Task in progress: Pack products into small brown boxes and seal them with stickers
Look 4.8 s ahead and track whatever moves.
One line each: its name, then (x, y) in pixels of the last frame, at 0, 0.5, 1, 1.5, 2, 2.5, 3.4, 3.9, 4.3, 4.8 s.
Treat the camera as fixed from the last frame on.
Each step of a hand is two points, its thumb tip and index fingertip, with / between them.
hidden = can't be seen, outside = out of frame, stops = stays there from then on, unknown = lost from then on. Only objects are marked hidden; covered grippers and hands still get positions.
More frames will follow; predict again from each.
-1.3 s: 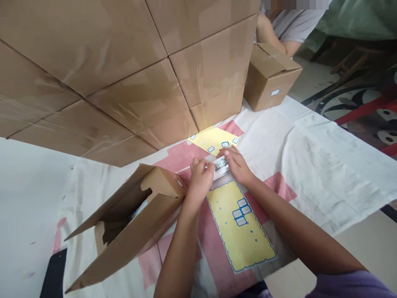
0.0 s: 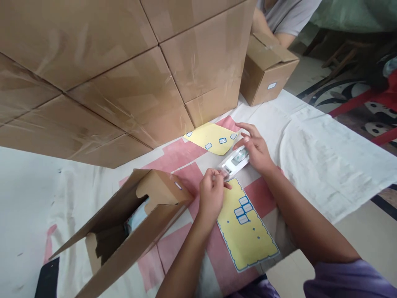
small brown cardboard box: (130, 228) (130, 228) (130, 228) (130, 228) (130, 228) (130, 228) (130, 228) (130, 228) (132, 234) (143, 223)
white tape dispenser: (234, 162) (249, 152) (249, 152) (247, 152) (247, 152) (246, 151) (247, 159) stops
strip of clear tape: (223, 174) (234, 162) (229, 169) (229, 168) (230, 172) (227, 178) outside outside hidden outside
left hand: (221, 173)/(222, 176) (234, 158)/(228, 159) (229, 164)/(230, 166) (228, 163)/(230, 170) (227, 167)/(229, 173) (225, 175)/(229, 181) outside outside outside (97, 260)/(115, 227)
right hand: (245, 138)/(234, 150) (260, 128)/(250, 142) (260, 128)/(249, 142) (259, 128)/(248, 142) (256, 129)/(247, 142) (257, 130)/(249, 137) outside outside unknown

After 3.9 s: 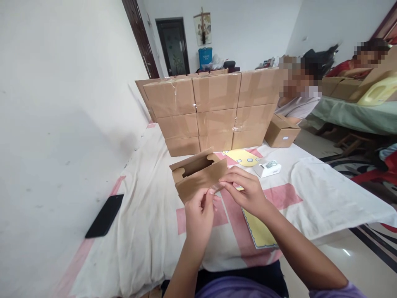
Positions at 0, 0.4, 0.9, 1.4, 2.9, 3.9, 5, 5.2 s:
strip of clear tape: (217, 190) (224, 165) (201, 171) (198, 172) (196, 172) (196, 170) stops
left hand: (212, 189)/(216, 194) (181, 176)/(180, 170) (187, 176)/(192, 170) (199, 184)/(194, 169) stops
right hand: (223, 184)/(218, 185) (228, 168)/(225, 170) (203, 168)/(203, 169) (198, 169)/(197, 169) (200, 172)/(196, 168) (199, 174)/(197, 165) (191, 168)/(192, 166) (191, 166)/(194, 166)

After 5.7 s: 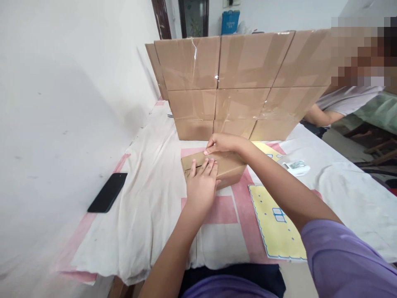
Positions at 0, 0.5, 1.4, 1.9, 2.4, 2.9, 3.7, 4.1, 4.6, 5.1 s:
small brown cardboard box: (214, 169) (214, 168) (215, 161) stops
blue-bordered white sticker: hidden (274, 156) (271, 155) (269, 155) (270, 149) (250, 184) (247, 185) stops
left hand: (218, 177)/(218, 163) (230, 191)/(233, 191) (268, 227)/(271, 206) (258, 216)/(264, 202) (258, 214)/(264, 202) (251, 178)/(251, 184) (244, 179)/(244, 186) stops
right hand: (203, 155)/(212, 158) (204, 152)/(212, 153) (265, 153)/(261, 152) (274, 162)/(272, 159) (270, 152)/(275, 153) (255, 175)/(256, 180) (250, 176)/(256, 180) (249, 179)/(255, 185) (250, 177)/(259, 182) (252, 173)/(261, 178)

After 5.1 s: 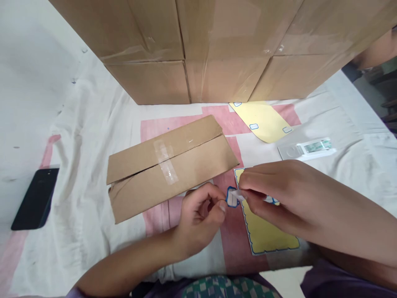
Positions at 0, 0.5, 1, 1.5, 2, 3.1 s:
blue-bordered white sticker: (232, 197) (233, 198) (236, 203) (269, 129) (230, 144) (223, 157)
left hand: (225, 200)/(223, 211) (224, 200)/(222, 209) (228, 201)/(227, 208) (236, 193)/(243, 192) (167, 184)/(156, 139) (148, 163)/(155, 132)
right hand: (244, 193)/(261, 207) (254, 175)/(277, 190) (257, 205)/(261, 222) (272, 127)/(275, 135) (238, 145)/(239, 151) (232, 161)/(231, 167)

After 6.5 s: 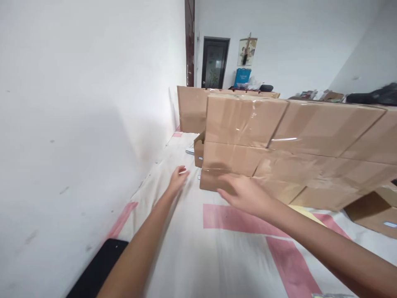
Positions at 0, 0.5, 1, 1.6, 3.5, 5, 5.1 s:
small brown cardboard box: (199, 150) (201, 140) (199, 140) (179, 150) outside outside outside
white Super Meal snack packet: (190, 152) (190, 148) (191, 145) (147, 156) hidden (270, 282) (270, 282)
right hand: (221, 188)/(218, 182) (189, 149)/(197, 142) (192, 146)/(192, 146) (183, 153)/(180, 154) outside outside outside

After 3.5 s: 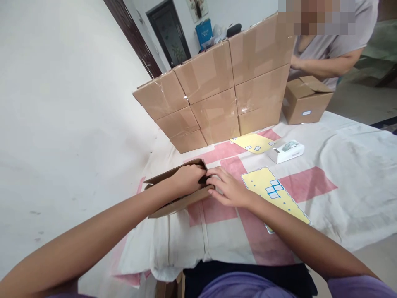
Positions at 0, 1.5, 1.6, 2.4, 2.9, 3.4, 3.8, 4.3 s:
small brown cardboard box: (177, 189) (178, 193) (183, 190) (198, 180) (200, 180) (196, 175) stops
left hand: (204, 183)/(205, 181) (161, 225)/(159, 198) (165, 209)/(148, 192) (176, 181)/(176, 163) (197, 190)/(194, 176) (206, 195)/(207, 182) (286, 171)/(284, 168) (287, 145)/(282, 150)
right hand: (211, 191)/(206, 188) (209, 193)/(198, 181) (210, 194)/(199, 183) (216, 172)/(214, 156) (253, 147)/(252, 144) (290, 139)/(288, 141) (296, 137)/(289, 142) (302, 133)/(289, 141)

